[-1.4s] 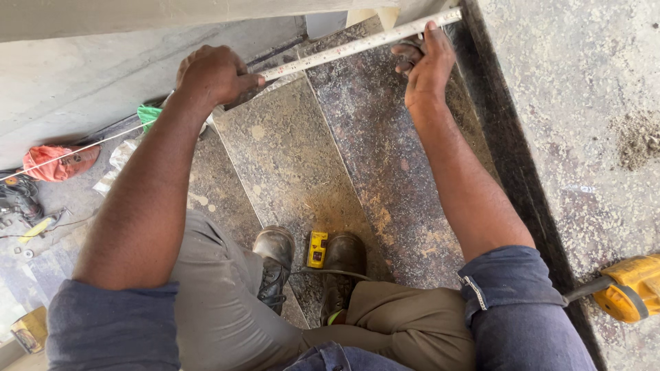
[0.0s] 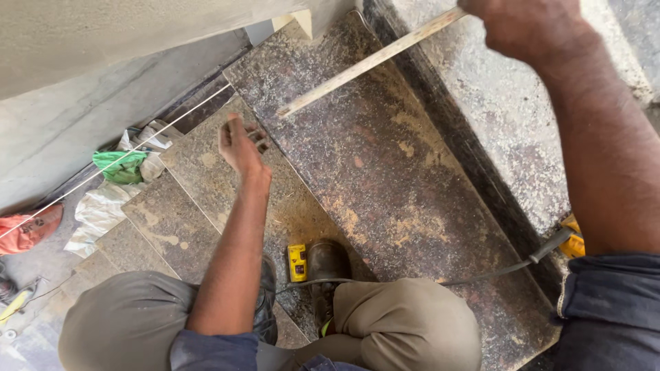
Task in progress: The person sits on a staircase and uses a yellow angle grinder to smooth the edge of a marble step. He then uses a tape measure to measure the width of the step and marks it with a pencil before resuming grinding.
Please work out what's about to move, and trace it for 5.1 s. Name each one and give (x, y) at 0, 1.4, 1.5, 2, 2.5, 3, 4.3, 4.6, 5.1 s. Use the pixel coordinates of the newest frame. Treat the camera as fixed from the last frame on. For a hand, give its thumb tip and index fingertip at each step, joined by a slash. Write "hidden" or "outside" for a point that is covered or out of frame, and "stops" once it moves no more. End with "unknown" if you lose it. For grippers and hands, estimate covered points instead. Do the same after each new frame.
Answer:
white tape measure: (371, 61) (349, 72) (342, 63) (416, 60) (378, 157) (342, 95) (291, 70) (292, 72) (280, 79)
small white chalk stick: hidden hidden hidden hidden (386, 139) (327, 157) (331, 64) (321, 67) (311, 63)
left hand: (241, 118)/(249, 122) (255, 125)/(264, 132) (251, 125)/(261, 128) (278, 120)/(280, 119) (371, 144)/(369, 143) (275, 135)/(270, 137) (238, 110)/(223, 119) stops

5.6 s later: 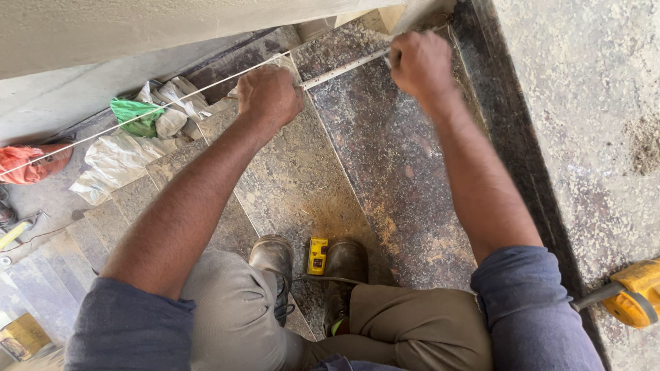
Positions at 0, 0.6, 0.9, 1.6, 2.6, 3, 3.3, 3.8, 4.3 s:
white tape measure: (346, 68) (351, 66) (349, 67) (347, 68) (277, 102) (277, 104) (278, 103) (281, 89) (302, 89)
small white chalk stick: (376, 65) (364, 75) (373, 66) hidden hidden hidden hidden (424, 56) (419, 67)
left hand: (296, 93)/(282, 98) (293, 93)/(280, 98) (296, 95)/(280, 98) (287, 96)/(279, 100) (216, 133)/(203, 133) (218, 134)/(206, 132) (222, 136)/(210, 134) (225, 134)/(213, 132) (239, 125)/(225, 127)
right hand: (409, 51)/(403, 61) (374, 67)/(373, 72) (384, 64)/(381, 66) (390, 72)/(390, 84) (371, 100)/(361, 60) (366, 99)/(360, 59) (369, 95)/(366, 56) (431, 71)/(435, 46) (427, 73)/(425, 57)

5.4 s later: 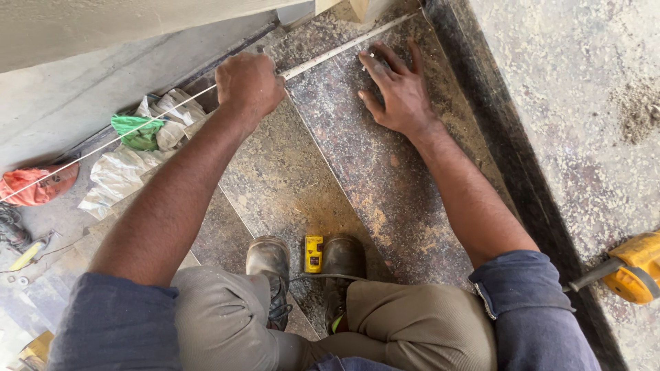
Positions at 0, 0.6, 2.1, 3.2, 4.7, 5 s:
white tape measure: (340, 49) (334, 45) (337, 48) (330, 54) (332, 53) (328, 58)
small white chalk stick: (367, 64) (362, 60) (375, 44) hidden hidden (342, 59)
right hand: (360, 91)/(362, 53) (353, 84)/(359, 56) (383, 42)/(381, 42) (388, 29)/(393, 39) (359, 72)/(339, 68) (353, 55)/(346, 57)

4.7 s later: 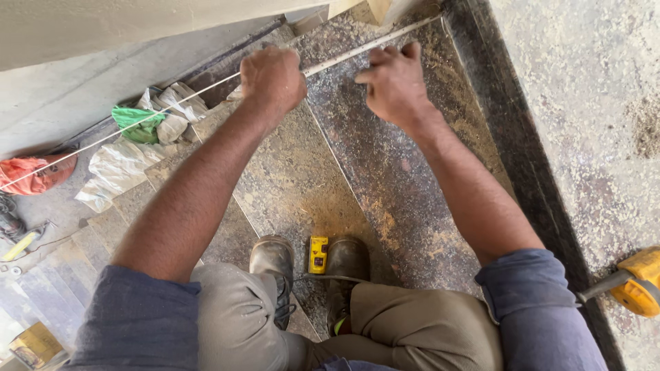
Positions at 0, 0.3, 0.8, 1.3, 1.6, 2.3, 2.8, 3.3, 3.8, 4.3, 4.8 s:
white tape measure: (351, 54) (346, 58) (334, 62) (360, 52) (361, 45) (349, 165) (404, 139) (374, 155) (375, 149) (437, 218) (418, 191)
small white chalk stick: hidden (360, 60) (360, 65) (407, 59) hidden hidden hidden hidden hidden hidden hidden
left hand: (288, 76)/(283, 80) (291, 77)/(284, 81) (291, 80)/(284, 82) (291, 78)/(285, 86) (293, 79)/(281, 85) (358, 148)/(353, 159) (405, 139)/(399, 147) (315, 127)/(298, 106) (305, 84)/(297, 71) (408, 173)/(391, 154) (372, 108)/(362, 73)
right hand: (377, 74)/(357, 69) (371, 57)/(365, 58) (378, 55)/(376, 67) (422, 64)/(410, 58) (410, 70)/(400, 64) (432, 67)/(425, 63) (405, 101)/(405, 104) (423, 178)/(415, 173) (470, 317)/(465, 311) (474, 292)/(487, 289) (483, 318)/(487, 316)

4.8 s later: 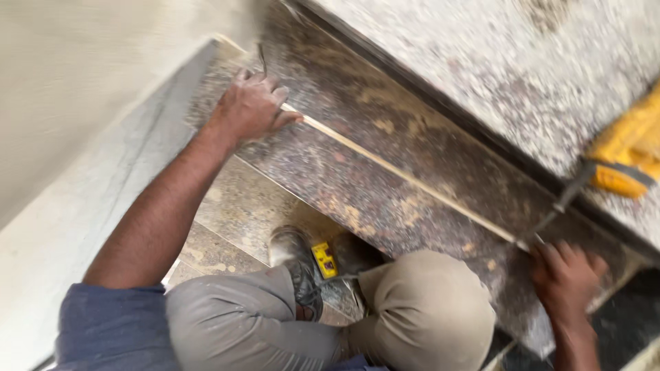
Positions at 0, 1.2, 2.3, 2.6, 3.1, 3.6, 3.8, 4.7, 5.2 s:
white tape measure: (392, 168) (339, 145) (381, 146) (322, 105) (291, 89) (339, 124) (333, 122) (299, 102) (348, 135)
small white chalk stick: hidden hidden (582, 245) (331, 106) (298, 100) (264, 181) (274, 170) (319, 122) (287, 235)
left hand: (304, 121)/(285, 97) (254, 105)/(241, 93) (217, 116)/(198, 106) (218, 116)/(199, 105) (220, 117)/(198, 105) (221, 115)/(198, 100) (223, 116)/(199, 100) (228, 114)/(201, 94) (226, 114)/(198, 90)
right hand: (535, 259)/(538, 255) (525, 262)/(530, 260) (560, 234)/(567, 223) (330, 114)/(332, 107) (295, 99)/(299, 100) (257, 171)/(259, 175) (265, 157)/(264, 158) (320, 121)/(319, 122) (282, 227)/(272, 230)

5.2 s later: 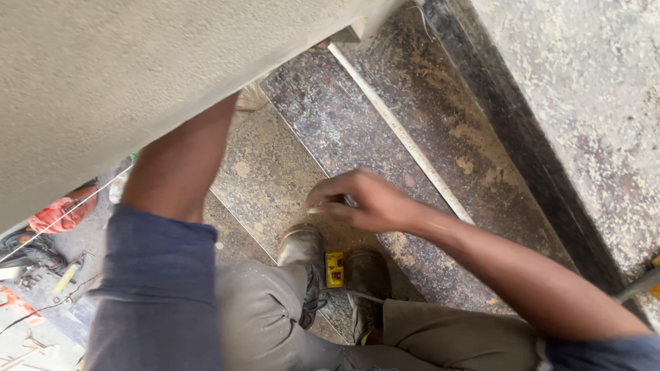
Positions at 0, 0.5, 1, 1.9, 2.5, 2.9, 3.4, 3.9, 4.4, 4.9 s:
white tape measure: (394, 124) (349, 91) hidden hidden outside stops
small white chalk stick: (313, 210) (494, 238) outside stops
yellow angle grinder: (655, 280) (655, 280) (655, 280) outside (489, 253) (580, 333) outside (598, 250) (603, 251) (601, 290)
left hand: (283, 57)/(258, 17) (287, 72)/(283, 52) (535, 175)/(534, 109) outside (383, 364)/(392, 279) (289, 296)/(281, 308) (366, 333)/(351, 302) (612, 354)/(570, 286) (614, 353)/(574, 293) (489, 328)/(466, 301)
right hand: (327, 206)/(314, 205) outside outside outside (545, 318)/(501, 241) outside/(619, 303) outside (651, 253)/(597, 231) outside/(592, 211) (596, 353)/(621, 279)

